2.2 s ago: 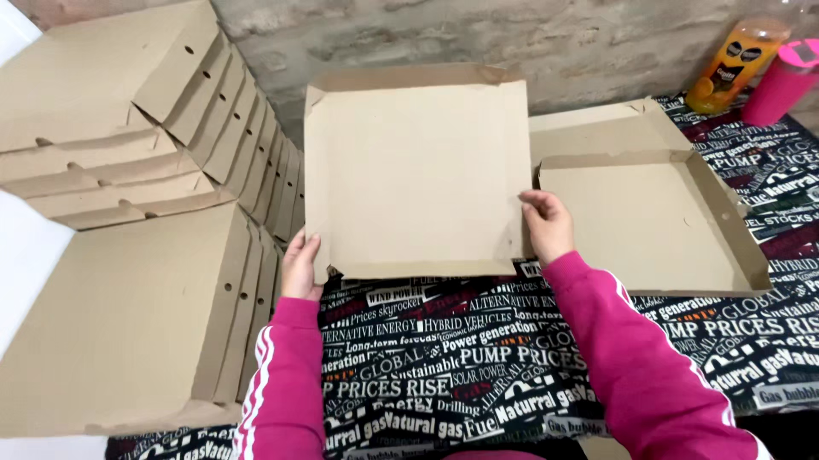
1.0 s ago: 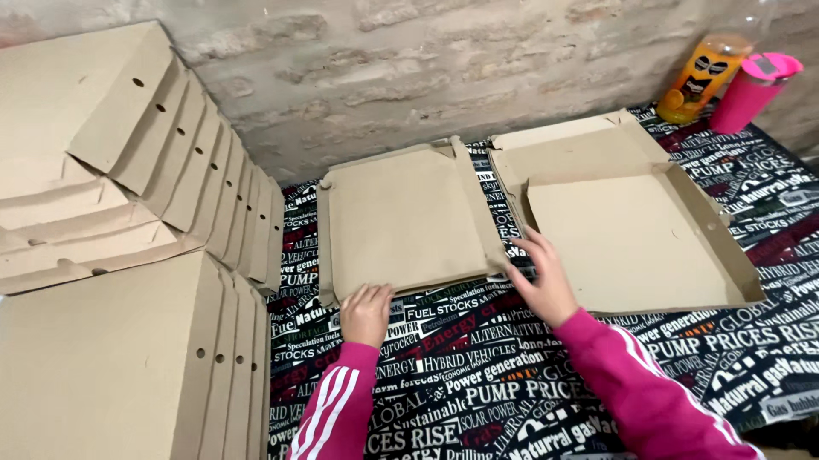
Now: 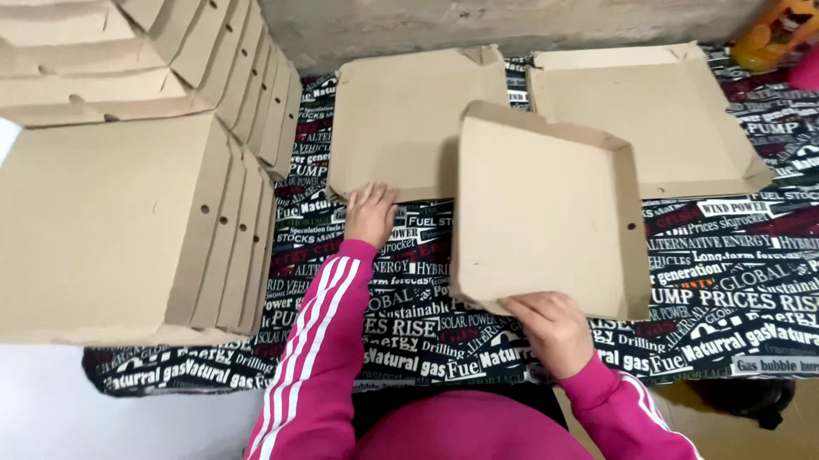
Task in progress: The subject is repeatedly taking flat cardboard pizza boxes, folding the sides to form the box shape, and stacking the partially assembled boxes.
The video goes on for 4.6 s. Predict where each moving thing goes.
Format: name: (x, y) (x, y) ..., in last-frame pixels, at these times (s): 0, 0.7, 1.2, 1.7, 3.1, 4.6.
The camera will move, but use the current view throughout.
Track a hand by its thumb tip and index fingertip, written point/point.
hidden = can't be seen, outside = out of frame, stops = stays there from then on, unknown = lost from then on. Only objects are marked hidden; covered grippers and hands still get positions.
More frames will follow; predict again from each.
brown cardboard pizza box lid: (548, 215) (493, 233) (486, 241) (488, 236) (476, 276) (466, 276)
left hand: (396, 206)/(398, 193) (407, 338)/(403, 333) (395, 352)/(386, 342) (397, 346)/(391, 341) (368, 373)/(343, 391) (368, 361)/(349, 385)
right hand: (528, 307)/(513, 299) (708, 243)/(716, 232) unknown

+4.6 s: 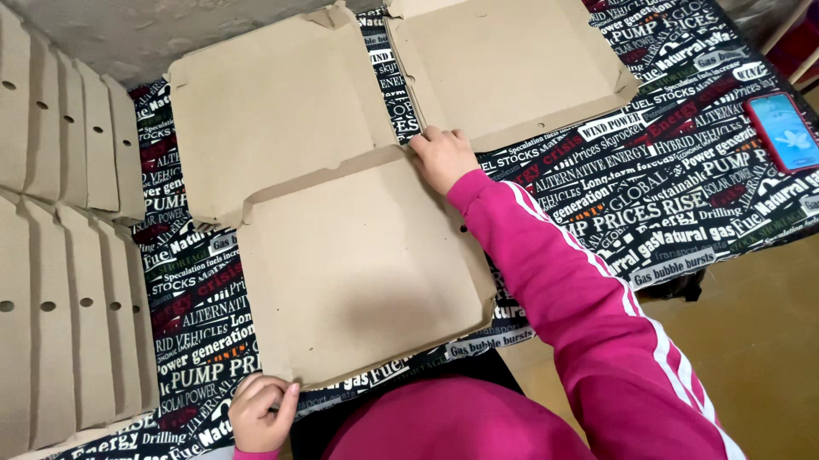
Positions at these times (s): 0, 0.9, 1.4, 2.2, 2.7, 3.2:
brown cardboard pizza box lid: (365, 268) (360, 263) (360, 259) (362, 260) (375, 203) (352, 245)
left hand: (294, 381)/(280, 412) (272, 207)/(250, 183) (255, 207)/(250, 199) (270, 302)/(258, 280) (272, 310)/(268, 290) (272, 327)/(268, 310)
right hand: (415, 158)/(419, 151) (412, 200)/(421, 154) (410, 198)/(417, 152) (452, 252)/(474, 209) (509, 262)/(505, 240) (472, 315)/(478, 304)

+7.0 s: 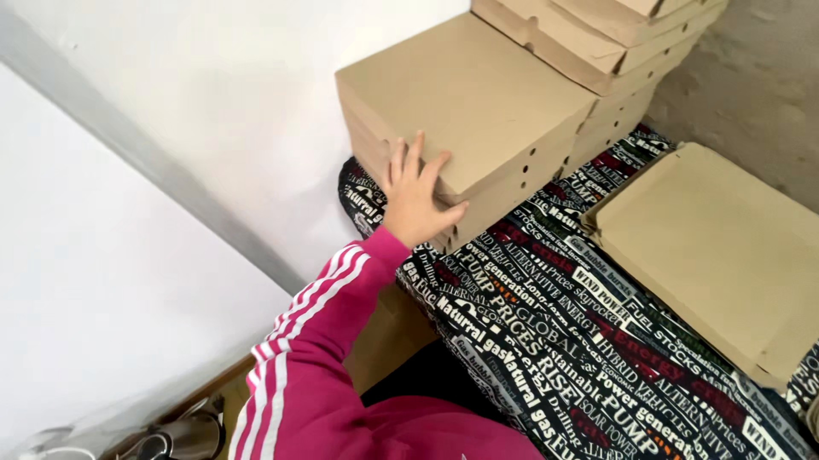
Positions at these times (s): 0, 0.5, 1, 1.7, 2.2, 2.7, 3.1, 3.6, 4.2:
brown cardboard pizza box lid: (463, 102) (453, 102) (448, 138) (628, 362) (630, 370) (683, 385) outside outside outside
left hand: (469, 206)/(450, 159) (451, 167)/(378, 132) (391, 190)/(373, 157) (540, 298)/(551, 268) (555, 296)/(565, 260) (541, 317)/(566, 251) (505, 275)/(515, 252) (477, 310)/(481, 302) (488, 353)/(489, 348)

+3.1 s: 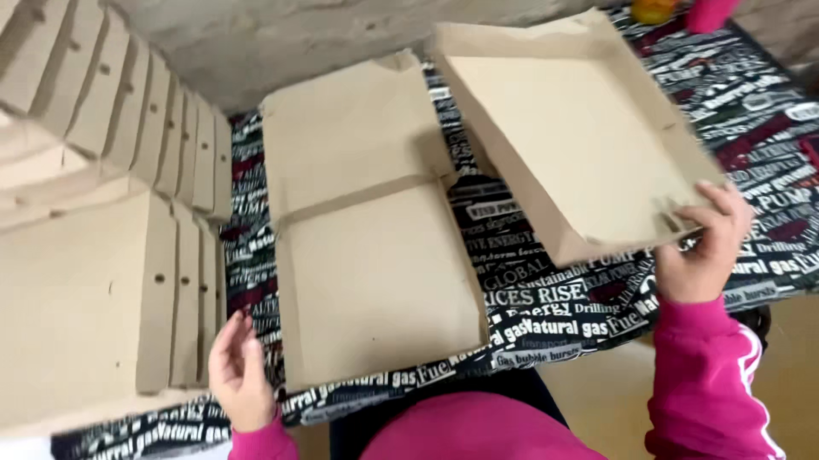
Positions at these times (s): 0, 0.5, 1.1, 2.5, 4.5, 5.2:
brown cardboard pizza box lid: (576, 134) (572, 182) (626, 159) stops
brown cardboard pizza box base: (377, 281) (377, 281) (365, 274) (387, 291) (382, 244) (358, 149)
left hand: (253, 341)/(234, 321) (279, 380)/(273, 372) (330, 384)/(325, 383) (330, 395)/(312, 384) (284, 303)/(278, 283) (284, 190)/(271, 189)
right hand: (654, 223)/(680, 211) (633, 264)/(635, 265) (468, 348)/(476, 337) (443, 229)/(451, 180) (466, 219)/(482, 174) (466, 218)/(487, 177)

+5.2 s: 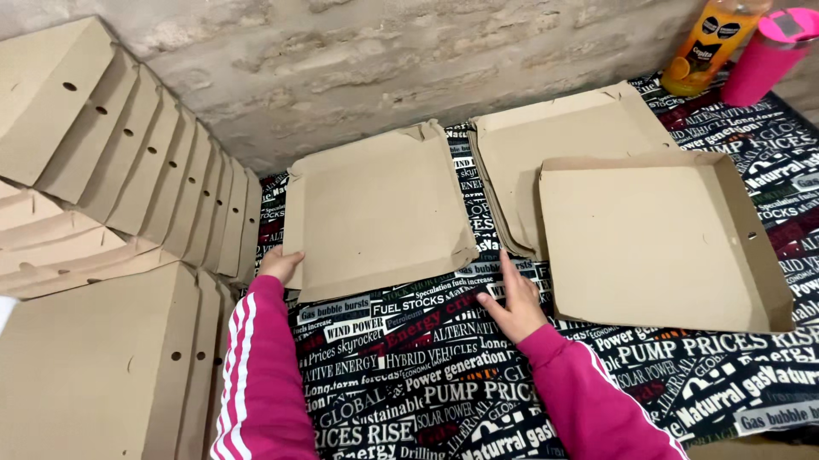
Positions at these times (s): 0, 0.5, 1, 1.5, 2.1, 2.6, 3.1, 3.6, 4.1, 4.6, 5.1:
brown cardboard pizza box lid: (659, 243) (660, 245) (493, 285) (409, 353) (401, 361) (404, 362) (411, 367) (417, 367) (424, 373) (422, 363) (418, 360)
brown cardboard pizza box base: (377, 213) (369, 214) (356, 219) stops
left hand: (304, 252)/(292, 248) (378, 300)/(379, 281) (359, 302)/(362, 291) outside outside outside outside outside outside (328, 297)/(317, 280) (317, 300)/(304, 277)
right hand: (481, 295)/(503, 252) (579, 348)/(595, 310) (476, 389)/(461, 383) outside (507, 459)/(526, 436) (520, 459)/(540, 452) outside (473, 261)/(473, 241) (469, 286)/(472, 250) (469, 308)/(475, 276) (465, 311)/(472, 278)

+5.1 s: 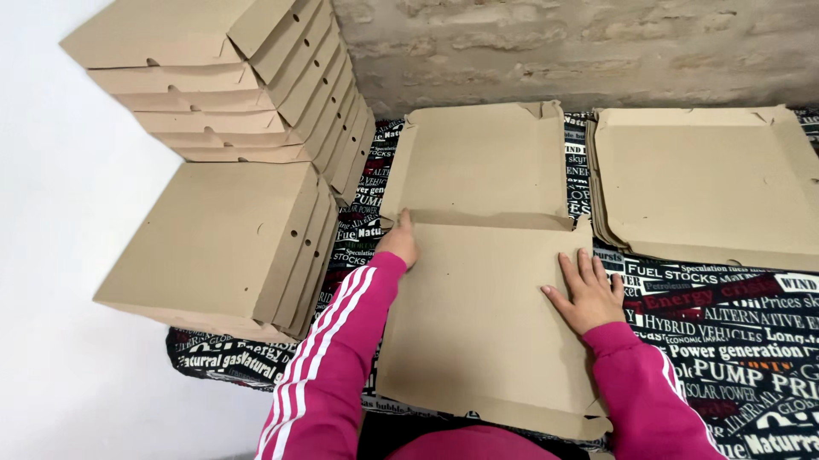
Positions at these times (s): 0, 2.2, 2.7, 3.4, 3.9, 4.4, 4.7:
brown cardboard pizza box lid: (489, 319) (643, 190) stops
closed brown cardboard pizza box: (211, 240) (211, 240) (199, 244) (210, 270) (462, 297) (472, 300) (481, 275)
left hand: (409, 241)/(403, 218) (296, 312)/(267, 298) (254, 290)/(174, 321) (173, 366)/(143, 346) (354, 343)/(338, 296) (372, 299)/(381, 274) (375, 337)/(362, 274)

